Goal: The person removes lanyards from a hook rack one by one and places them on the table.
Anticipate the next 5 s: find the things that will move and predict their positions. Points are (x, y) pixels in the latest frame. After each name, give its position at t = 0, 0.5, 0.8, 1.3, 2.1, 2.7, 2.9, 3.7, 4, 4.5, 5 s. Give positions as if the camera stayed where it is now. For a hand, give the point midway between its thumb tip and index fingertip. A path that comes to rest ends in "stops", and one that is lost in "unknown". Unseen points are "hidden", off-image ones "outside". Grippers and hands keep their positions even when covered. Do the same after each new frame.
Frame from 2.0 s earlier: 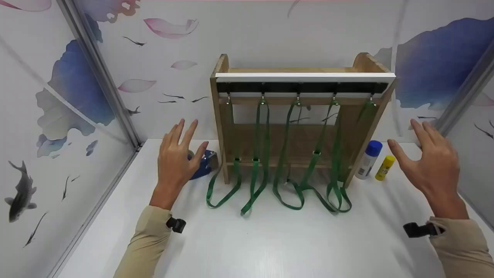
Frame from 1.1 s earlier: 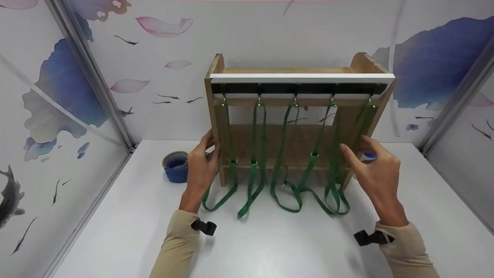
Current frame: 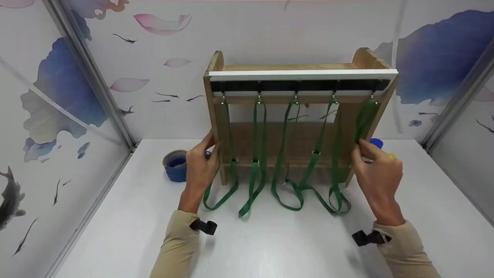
green lanyard: (352, 150) (354, 161) (359, 163) (354, 163) (367, 176) (363, 190) (372, 190) (363, 206) (364, 208) (363, 204) (362, 204)
right hand: (360, 144) (380, 135) (379, 134) (374, 134) (378, 155) (375, 162) (377, 168) (360, 210) (359, 214) (364, 210) (365, 206)

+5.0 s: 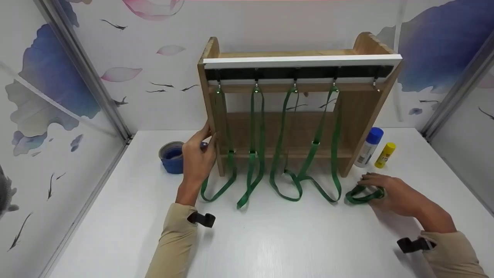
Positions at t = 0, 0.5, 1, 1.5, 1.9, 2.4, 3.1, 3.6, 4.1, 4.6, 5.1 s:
green lanyard: (363, 195) (359, 189) (369, 182) (376, 189) stops
green lanyard: (322, 145) (322, 145) (322, 145) (322, 145) (322, 145) (318, 144) (317, 144) (313, 153) (320, 154) (330, 157) (340, 176)
right hand: (364, 195) (363, 192) (379, 185) (353, 162) (335, 141) (324, 138) (324, 142) (338, 135) (338, 133) (350, 131) (347, 151)

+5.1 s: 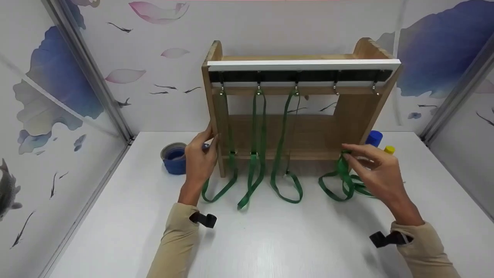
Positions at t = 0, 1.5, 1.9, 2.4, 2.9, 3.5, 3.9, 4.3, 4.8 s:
green lanyard: (340, 177) (328, 207) (324, 201) (325, 192) (325, 196) stops
right hand: (347, 153) (323, 206) (323, 200) (323, 190) (353, 163) (311, 160) (285, 150) (280, 146) (293, 140)

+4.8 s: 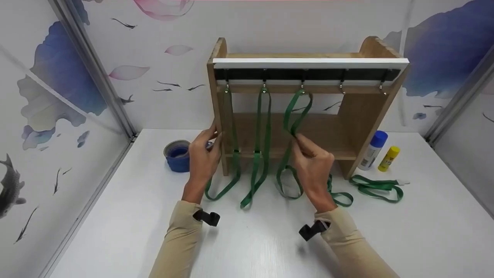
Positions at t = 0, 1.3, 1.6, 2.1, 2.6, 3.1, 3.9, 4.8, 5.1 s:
green lanyard: (293, 141) (294, 179) (293, 202) (290, 212) (291, 208) (294, 201) (298, 199) (289, 199) (292, 199)
right hand: (297, 139) (302, 158) (292, 176) (291, 190) (289, 187) (292, 180) (309, 183) (289, 186) (299, 181)

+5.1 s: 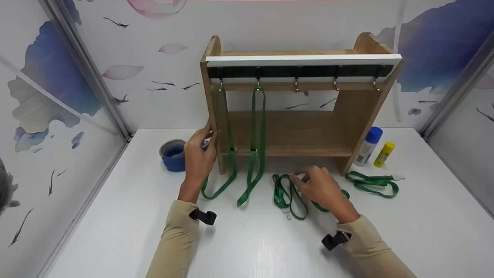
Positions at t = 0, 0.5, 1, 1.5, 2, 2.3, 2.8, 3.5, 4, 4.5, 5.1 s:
green lanyard: (256, 150) (256, 150) (256, 150) (256, 150) (260, 150) (264, 148) (263, 149) (265, 149) (264, 148) (266, 148) (271, 149)
left hand: (219, 128) (220, 128) (217, 126) (252, 138) (261, 147) (268, 148) (269, 151) (263, 146) (266, 143) (272, 153) (279, 158)
right hand: (295, 178) (351, 146) (361, 134) stops

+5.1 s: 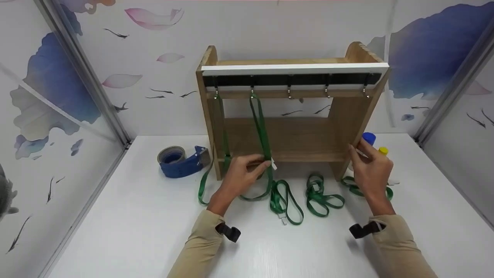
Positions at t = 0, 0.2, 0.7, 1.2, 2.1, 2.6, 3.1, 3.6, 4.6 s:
green lanyard: (266, 154) (262, 154) (255, 150) (247, 140) (243, 152) (243, 163) (246, 186) (243, 210) (249, 211)
left hand: (274, 163) (275, 165) (266, 158) (258, 143) (250, 125) (255, 142) (253, 155) (259, 179) (263, 181)

